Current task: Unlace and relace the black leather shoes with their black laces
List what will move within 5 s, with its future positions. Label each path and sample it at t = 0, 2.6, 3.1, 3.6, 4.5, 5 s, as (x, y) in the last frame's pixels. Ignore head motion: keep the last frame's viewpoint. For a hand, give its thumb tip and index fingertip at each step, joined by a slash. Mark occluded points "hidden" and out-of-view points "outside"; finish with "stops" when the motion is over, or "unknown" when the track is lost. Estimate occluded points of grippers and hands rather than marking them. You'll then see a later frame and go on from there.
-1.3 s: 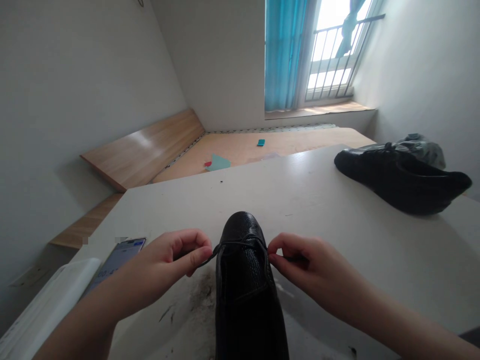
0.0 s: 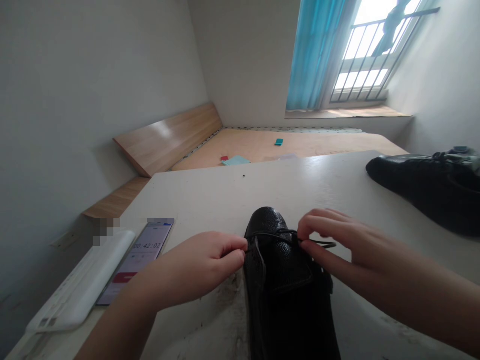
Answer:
black leather shoe: (285, 288) (294, 294) (293, 296) (288, 299) (293, 291) (292, 293)
black shoelace: (277, 235) hidden hidden hidden (285, 203) (282, 201)
left hand: (245, 253)/(243, 275) (283, 305)/(288, 230) (290, 303)/(286, 233) (298, 263)/(291, 239) (277, 234)/(282, 216) (287, 252)/(290, 233)

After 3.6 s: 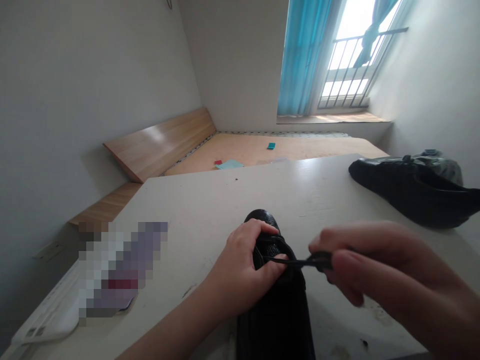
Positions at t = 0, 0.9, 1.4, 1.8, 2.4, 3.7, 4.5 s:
black leather shoe: (276, 292) (280, 283) (279, 285) (277, 286) (275, 277) stops
black shoelace: hidden (270, 202) (268, 201) (258, 203) (245, 202) (271, 226) (268, 228)
left hand: (284, 257)/(279, 236) (265, 232)/(269, 215) (273, 247)/(276, 230) (259, 221)/(253, 206) (232, 204)/(246, 212) (240, 247)/(235, 271) (256, 248)/(240, 280)

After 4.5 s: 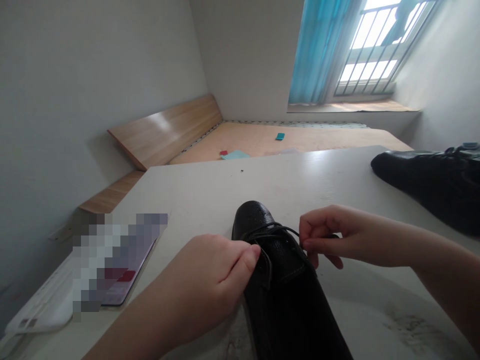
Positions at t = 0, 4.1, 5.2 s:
black leather shoe: (285, 282) (263, 276) (286, 322)
black shoelace: (277, 230) hidden (306, 327)
left hand: (263, 254)/(243, 290) (277, 258)/(289, 244) (160, 252)/(176, 222)

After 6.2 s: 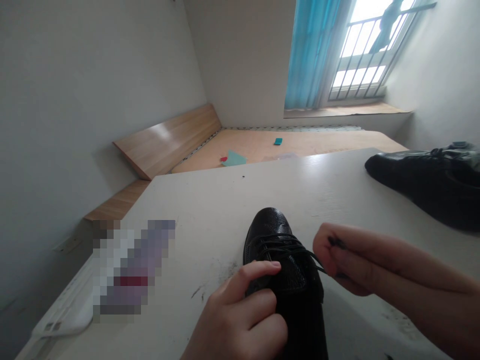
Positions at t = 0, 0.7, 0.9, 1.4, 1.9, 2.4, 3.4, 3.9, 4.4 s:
black leather shoe: (288, 286) (288, 285) (286, 292) (279, 289) (279, 281) (276, 278) stops
black shoelace: (285, 231) (270, 217) (266, 218) (256, 209) (257, 221) (247, 223) (252, 205) (246, 223) (245, 220)
left hand: (274, 309)/(268, 352) (280, 307)/(275, 309) (269, 242)/(264, 228) (271, 217)/(262, 242) (267, 229)/(254, 235) (236, 199)/(256, 237) (246, 199)/(256, 198) (254, 218)/(262, 218) (243, 217)/(264, 208)

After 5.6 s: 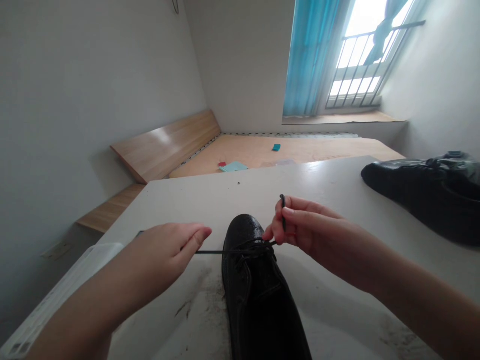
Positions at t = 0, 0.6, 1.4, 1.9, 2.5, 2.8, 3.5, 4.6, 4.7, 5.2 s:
black shoelace: (249, 250) (254, 250) (261, 248) (257, 240) (260, 238) (259, 241) (262, 241) (257, 241) (256, 242) (264, 246)
left hand: (209, 232)/(192, 258) (247, 268)/(240, 275) (256, 254)/(264, 260) (259, 245)/(265, 245) (258, 242)/(267, 242) (262, 246)/(250, 251) (260, 244)/(275, 246) (261, 241)/(258, 273) (260, 239)/(264, 267) (266, 251)/(271, 243)
right hand: (281, 207)/(281, 222) (268, 245)/(270, 246) (274, 248)/(271, 257) (262, 244)/(256, 249) (258, 243)/(268, 257) (264, 241)/(265, 252) (263, 241)/(258, 250) (266, 243)/(266, 250) (267, 246)/(266, 254) (272, 248)/(266, 247)

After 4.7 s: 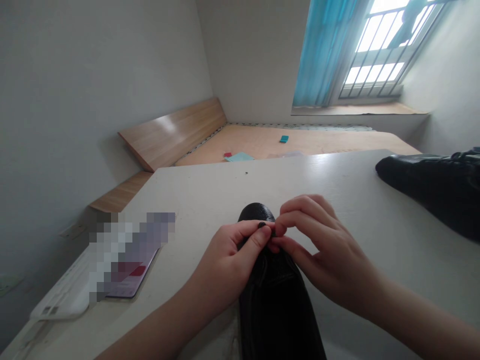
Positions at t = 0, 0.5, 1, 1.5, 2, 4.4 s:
black leather shoe: (276, 286) (276, 286) (276, 286) (276, 286) (276, 286) (311, 253)
black shoelace: (269, 229) (276, 234) (277, 234) (281, 242) (271, 237) (303, 202)
left hand: (273, 226)/(276, 254) (278, 238)/(282, 231) (265, 235)/(275, 228) (271, 244)/(275, 250) (257, 248)/(246, 258) (250, 223)/(246, 233)
right hand: (280, 233)/(279, 241) (284, 236)/(279, 234) (273, 242)/(273, 247) (277, 231)/(275, 243) (287, 222)/(291, 231) (319, 296)/(339, 295)

